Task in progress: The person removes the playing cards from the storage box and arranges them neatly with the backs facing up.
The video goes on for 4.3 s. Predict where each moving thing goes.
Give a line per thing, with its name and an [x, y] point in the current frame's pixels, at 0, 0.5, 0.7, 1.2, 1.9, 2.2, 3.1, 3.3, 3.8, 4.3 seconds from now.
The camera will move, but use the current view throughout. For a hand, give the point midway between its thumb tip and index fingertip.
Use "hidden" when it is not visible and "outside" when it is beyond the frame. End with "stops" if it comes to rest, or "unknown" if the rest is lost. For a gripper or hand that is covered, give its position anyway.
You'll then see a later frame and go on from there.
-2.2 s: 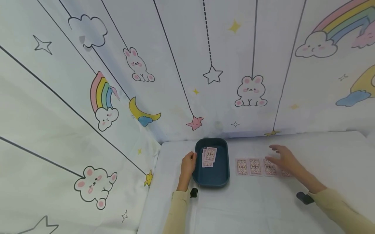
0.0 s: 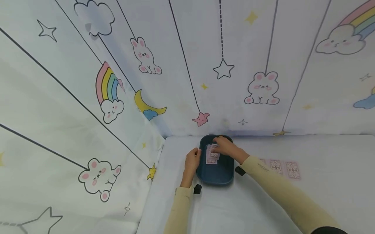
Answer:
red-backed playing card: [215, 152] [214, 153] [213, 152] [213, 153] [214, 154] [216, 153] [234, 155] [237, 155] [247, 158] [256, 159]
right hand: [214, 146] [215, 148] [215, 150] [215, 149] [215, 149] [216, 147] [234, 149] [237, 149] [247, 151] [256, 153]

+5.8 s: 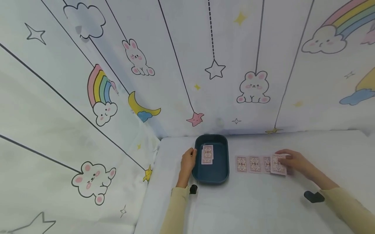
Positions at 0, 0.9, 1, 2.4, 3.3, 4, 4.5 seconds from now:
red-backed playing card: [278, 164] [303, 166] stops
right hand: [279, 158] [302, 160] [303, 160] [303, 159] [266, 149] [240, 147] [224, 147]

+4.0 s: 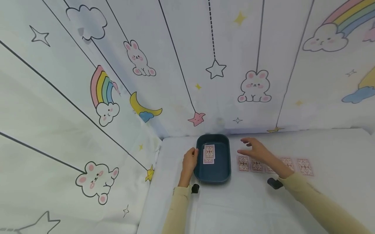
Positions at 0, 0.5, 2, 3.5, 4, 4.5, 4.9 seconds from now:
red-backed playing card: [210, 152] [210, 152] [208, 152] [206, 151] [215, 153] [223, 154] [229, 154]
right hand: [241, 146] [225, 146] [208, 149] [208, 146] [216, 148] [224, 149] [229, 149]

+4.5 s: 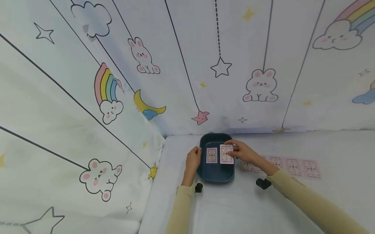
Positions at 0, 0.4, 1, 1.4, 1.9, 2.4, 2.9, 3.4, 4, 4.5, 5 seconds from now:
red-backed playing card: [227, 154] [233, 154] [244, 155] [250, 156] [257, 158] [265, 159] [272, 161] [283, 165] [299, 166] [311, 167] [324, 169]
right hand: [228, 149] [233, 149] [245, 150] [250, 150] [258, 152] [266, 153] [274, 155] [284, 158] [300, 159] [312, 161] [324, 162]

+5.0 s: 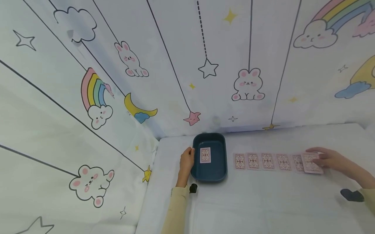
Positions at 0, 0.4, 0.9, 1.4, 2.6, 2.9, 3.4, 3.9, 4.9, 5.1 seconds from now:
red-backed playing card: [312, 163] [320, 162] stops
right hand: [312, 156] [318, 156] [317, 158] [318, 153] [260, 144] [248, 144] [224, 144] [205, 148] [208, 149] [209, 146]

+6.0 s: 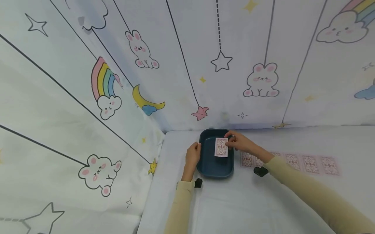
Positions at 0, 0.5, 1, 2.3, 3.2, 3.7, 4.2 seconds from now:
red-backed playing card: [221, 148] [236, 148] [248, 151] [275, 159] [294, 162] [305, 162] [320, 162]
right hand: [227, 141] [242, 143] [254, 144] [281, 151] [301, 154] [313, 154] [325, 154]

